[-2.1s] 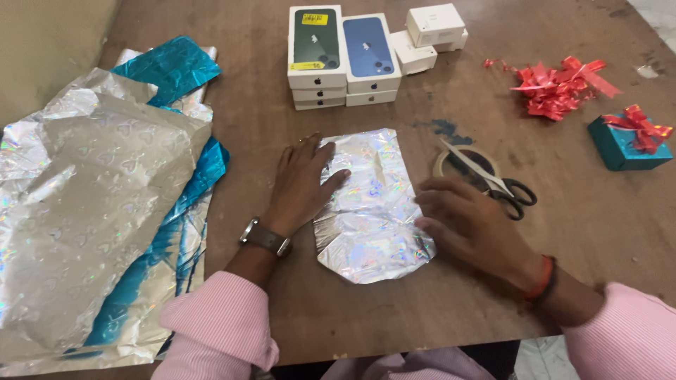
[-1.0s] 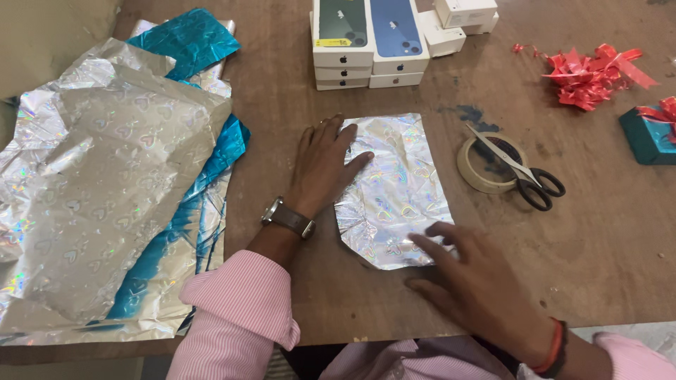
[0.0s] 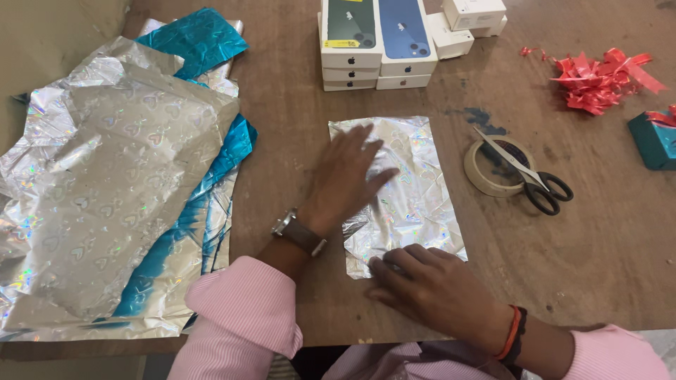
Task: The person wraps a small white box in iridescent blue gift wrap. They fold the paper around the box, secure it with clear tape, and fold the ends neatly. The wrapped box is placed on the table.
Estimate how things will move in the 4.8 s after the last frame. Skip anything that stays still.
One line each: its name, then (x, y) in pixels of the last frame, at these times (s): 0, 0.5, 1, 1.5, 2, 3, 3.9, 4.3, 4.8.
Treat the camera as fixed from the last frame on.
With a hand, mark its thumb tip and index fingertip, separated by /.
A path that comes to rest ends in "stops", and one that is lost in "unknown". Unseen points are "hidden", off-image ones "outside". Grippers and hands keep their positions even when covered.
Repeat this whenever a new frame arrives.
small white box: (475, 11) (475, 11) (475, 11) (475, 11) (475, 11) (475, 11) (450, 117) (439, 147) (444, 149)
left hand: (395, 173)/(380, 141) (403, 185)/(388, 141) (404, 186)/(390, 139) (403, 189)/(382, 132) (381, 167)/(360, 125) (409, 171)/(388, 123) (413, 159)/(379, 86) (431, 191)/(409, 106) (425, 186)/(413, 123)
right hand: (372, 298)/(374, 267) (367, 309)/(350, 242) (377, 309)/(350, 247) (392, 211)/(397, 152) (398, 192)/(424, 134) (496, 56)/(489, 34) (475, 107)/(473, 94) (471, 129)/(458, 105) (466, 143)/(442, 132)

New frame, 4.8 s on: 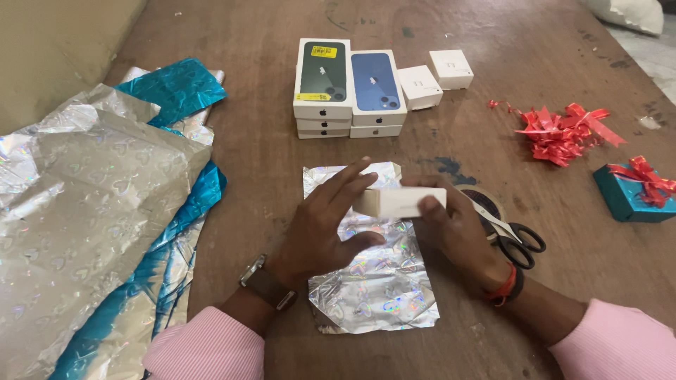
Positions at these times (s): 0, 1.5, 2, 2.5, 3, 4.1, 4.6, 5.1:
small blue and silver wrapping sheet: (372, 251) (372, 251) (372, 251) (372, 251) (358, 245) (356, 215) stops
small white box: (404, 203) (366, 237) (364, 239) (366, 241) (365, 241) (358, 231) stops
left hand: (383, 241)/(370, 180) (345, 187)/(336, 175) (370, 255)/(358, 215) (373, 254)/(360, 216) (373, 256)/(358, 220) (366, 236)/(358, 220) (370, 270)/(370, 218) (325, 232)/(328, 210)
right hand: (423, 198)/(404, 185) (383, 271)/(379, 206) (380, 281)/(373, 212) (406, 344)/(396, 288) (395, 321)/(374, 297) (375, 254)/(380, 241) stops

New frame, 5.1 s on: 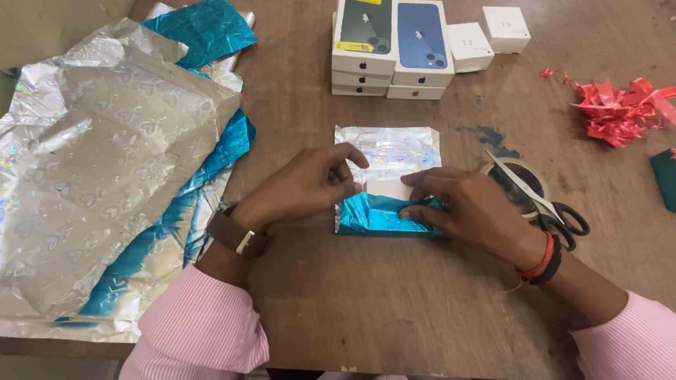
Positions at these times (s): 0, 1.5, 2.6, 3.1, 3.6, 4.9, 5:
left hand: (359, 190)/(363, 169) (393, 212)/(393, 169) (332, 199)/(320, 156) (335, 183)/(329, 146) (401, 195)/(390, 182) (423, 154)/(428, 147) (433, 166)/(429, 149)
right hand: (406, 216)/(415, 203) (394, 255)/(397, 222) (399, 246)/(404, 227) (397, 244)/(403, 225) (400, 248)/(403, 219) (416, 247)/(419, 207) (415, 246)/(420, 206)

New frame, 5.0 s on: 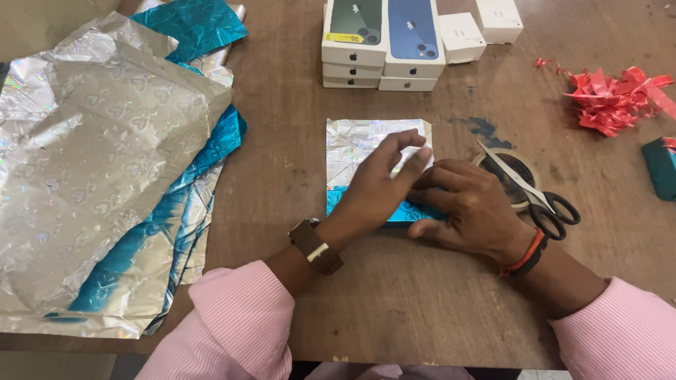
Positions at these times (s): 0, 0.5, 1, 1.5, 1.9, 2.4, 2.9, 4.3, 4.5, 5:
small blue and silver wrapping sheet: (378, 171) (383, 175) (385, 176) (388, 175) (390, 172) (391, 173) (392, 175) (387, 174) stops
black-handled scissors: (532, 192) (527, 189) (531, 167) (504, 188) (520, 179) (493, 191) (488, 206) (544, 213) (538, 216) (504, 192)
roll of clear tape: (505, 177) (505, 177) (505, 177) (501, 174) (492, 140) (465, 151) (464, 162) (448, 218) stops
left hand: (423, 156)/(420, 140) (426, 163)/(422, 148) (427, 169)/(424, 144) (430, 167)/(428, 153) (429, 170)/(426, 141) (429, 167)/(418, 130) (424, 162)/(421, 155) (421, 163)/(420, 163) stops
right hand: (406, 235)/(412, 195) (504, 156)/(523, 120) (507, 162)/(513, 145) (475, 205)/(509, 197) (484, 183)/(504, 176) (469, 201)/(470, 179) (464, 214)/(465, 196) (538, 183)/(517, 201) (521, 189)/(504, 217) (531, 180)/(490, 192)

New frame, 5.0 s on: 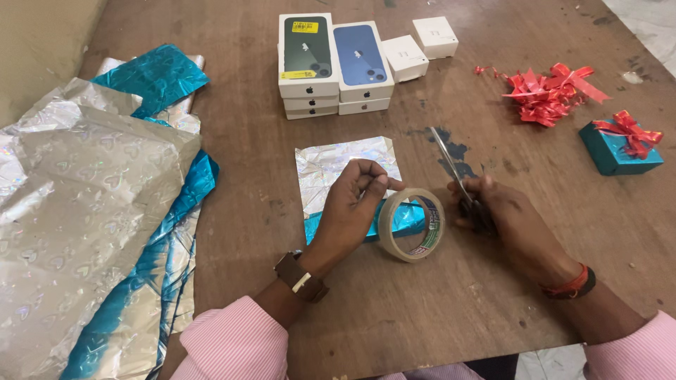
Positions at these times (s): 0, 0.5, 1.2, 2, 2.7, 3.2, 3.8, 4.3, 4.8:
black-handled scissors: (465, 192) (479, 199) (428, 244) (419, 236) (415, 238) (416, 246) (412, 259) (490, 229) (497, 189)
roll of clear tape: (411, 224) (411, 225) (410, 221) (412, 219) (411, 218) (407, 226) (407, 229) (469, 190) (484, 182)
left hand: (384, 178)/(384, 177) (385, 178)/(385, 177) (387, 178)/(385, 174) (388, 178)/(380, 165) (385, 177)/(382, 160) (375, 169)/(380, 156) (355, 161)/(376, 157) (358, 161)/(378, 157) (365, 162)/(388, 168)
right hand: (485, 178)/(453, 194) (465, 226)/(455, 201) (473, 236)/(403, 258) (455, 230)/(391, 244) (446, 241)/(389, 247) (448, 250)/(386, 250) (408, 278)/(410, 253) (470, 240)/(479, 222) (484, 216)/(504, 160)

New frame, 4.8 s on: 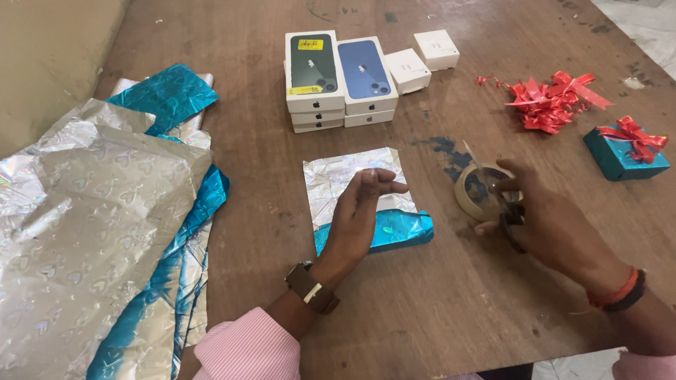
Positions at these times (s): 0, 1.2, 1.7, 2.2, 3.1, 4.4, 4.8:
small white box: hidden hidden hidden (384, 196) (384, 196) (361, 209) (362, 209)
small piece of clear tape: (406, 190) (407, 192) (409, 192) (418, 205) (413, 195) (390, 175) (380, 185)
left hand: (368, 174)/(391, 179) (408, 199)/(403, 190) (406, 196)/(398, 182) (412, 202)/(397, 180) (372, 172)/(384, 170) (368, 224)/(356, 202) (365, 219)/(357, 201)
right hand: (488, 224)/(505, 168) (491, 189)/(479, 178) (432, 154)/(416, 204) (422, 196)/(419, 209) (429, 189)/(412, 182) (405, 170)/(390, 177) (389, 179)/(381, 190)

